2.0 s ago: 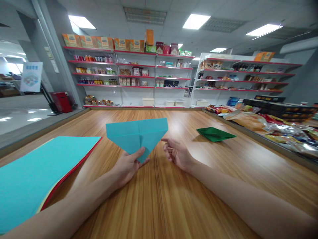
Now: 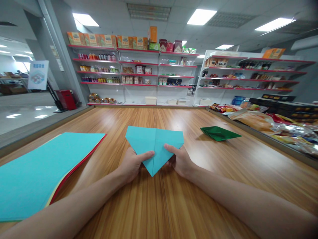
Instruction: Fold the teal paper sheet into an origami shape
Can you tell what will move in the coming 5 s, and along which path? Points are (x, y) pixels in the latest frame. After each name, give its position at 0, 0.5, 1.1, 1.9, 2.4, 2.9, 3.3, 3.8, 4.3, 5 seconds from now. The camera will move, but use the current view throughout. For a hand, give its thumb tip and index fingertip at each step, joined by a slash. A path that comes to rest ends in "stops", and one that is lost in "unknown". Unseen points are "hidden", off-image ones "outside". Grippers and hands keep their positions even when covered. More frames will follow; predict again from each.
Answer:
folded teal paper: (155, 145) (151, 155) (153, 159) (151, 157) (153, 161) (153, 157) (153, 155) stops
left hand: (154, 151)/(154, 145) (143, 145)/(143, 137) (153, 157)/(154, 152) (156, 171)/(156, 153) (154, 177)/(161, 159) (153, 169)/(158, 158) (154, 164)/(156, 160) (151, 163)/(157, 160) (145, 158)/(151, 157) (152, 160)/(156, 159)
right hand: (165, 145)/(166, 149) (174, 140)/(160, 146) (158, 154)/(162, 159) (157, 170)/(154, 153) (156, 176)/(154, 159) (157, 168)/(154, 157) (159, 163)/(155, 160) (159, 163)/(154, 159) (163, 157)/(159, 156) (159, 164)/(153, 159)

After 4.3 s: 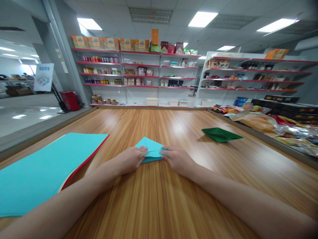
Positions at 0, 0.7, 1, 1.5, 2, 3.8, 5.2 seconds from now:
folded teal paper: (151, 151) (152, 152) (153, 154) (153, 155) (142, 156) (157, 168) (153, 159)
left hand: (146, 157)/(151, 156) (152, 159)/(156, 158) (153, 161)/(156, 161) (151, 159)/(152, 162) unknown
right hand: (163, 156)/(159, 155) (158, 163)/(153, 158) (160, 161)/(154, 161) (163, 161)/(157, 161) (162, 157)/(157, 155) (161, 150)/(160, 142) (156, 159)/(163, 154)

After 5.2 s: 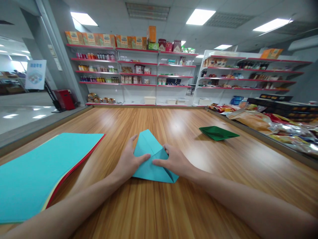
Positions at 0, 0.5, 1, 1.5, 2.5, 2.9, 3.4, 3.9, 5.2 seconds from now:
folded teal paper: (151, 160) (153, 179) (151, 182) (151, 182) (148, 185) (145, 187) (142, 184) (142, 185) (134, 181)
left hand: (150, 153)/(138, 135) (152, 177)/(153, 155) (138, 179)/(135, 165) (139, 182)/(137, 165) (139, 185)/(139, 168) (144, 185)/(144, 171) (138, 179)/(140, 169) (139, 177)/(138, 173) (141, 167)/(146, 167)
right hand: (154, 160)/(161, 155) (161, 176)/(153, 159) (157, 173)/(157, 162) (154, 169)/(158, 161) (157, 178)/(153, 161) (155, 175)/(153, 164) (160, 170)/(162, 164) (160, 169)/(163, 164) (145, 196)/(141, 175)

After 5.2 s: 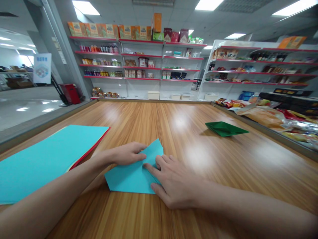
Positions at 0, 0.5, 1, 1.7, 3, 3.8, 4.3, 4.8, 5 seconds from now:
left hand: (147, 159)/(151, 160) (143, 174)/(156, 158) (141, 178)/(154, 154) (140, 179)/(154, 156) (138, 179)/(152, 161) (139, 179)/(152, 161) (139, 179)/(153, 158) (138, 180)/(152, 159) (138, 179)/(146, 165)
right hand: (152, 188)/(147, 167) (152, 187)/(147, 169) (152, 189)/(147, 167) (151, 182)/(159, 167) (151, 169)/(149, 170) (165, 156)/(169, 162) (161, 158)/(167, 157) (151, 174)/(152, 176) (146, 186)/(149, 172)

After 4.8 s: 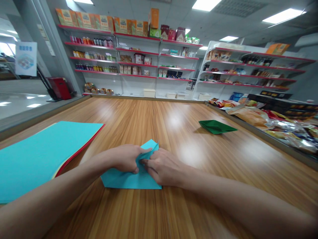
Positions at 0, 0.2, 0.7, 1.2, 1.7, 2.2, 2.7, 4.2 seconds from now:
folded teal paper: (138, 171) (137, 171) (138, 171) (136, 172) (138, 171) (141, 169) (143, 170) (145, 169)
left hand: (136, 174)/(150, 155) (136, 173)/(144, 160) (143, 158)/(139, 165) (144, 160)/(141, 166) (142, 164)/(142, 166) (143, 164)/(141, 167) (149, 163)/(143, 169) (149, 162)/(144, 168)
right hand: (148, 168)/(150, 170) (144, 179)/(147, 166) (151, 174)/(145, 173) (142, 180)/(145, 182) (143, 185)/(146, 188) (137, 199)/(138, 202) (152, 188)/(148, 187) (146, 196)/(147, 200)

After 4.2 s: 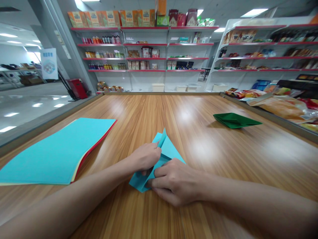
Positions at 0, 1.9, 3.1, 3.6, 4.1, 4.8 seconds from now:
folded teal paper: (157, 163) (171, 167) (169, 167) (171, 167) (169, 166) (169, 164)
left hand: (160, 156)/(155, 162) (168, 165)/(171, 162) (167, 165)/(171, 158) (171, 165)/(172, 156) (166, 163)/(169, 160) (173, 149)/(165, 161)

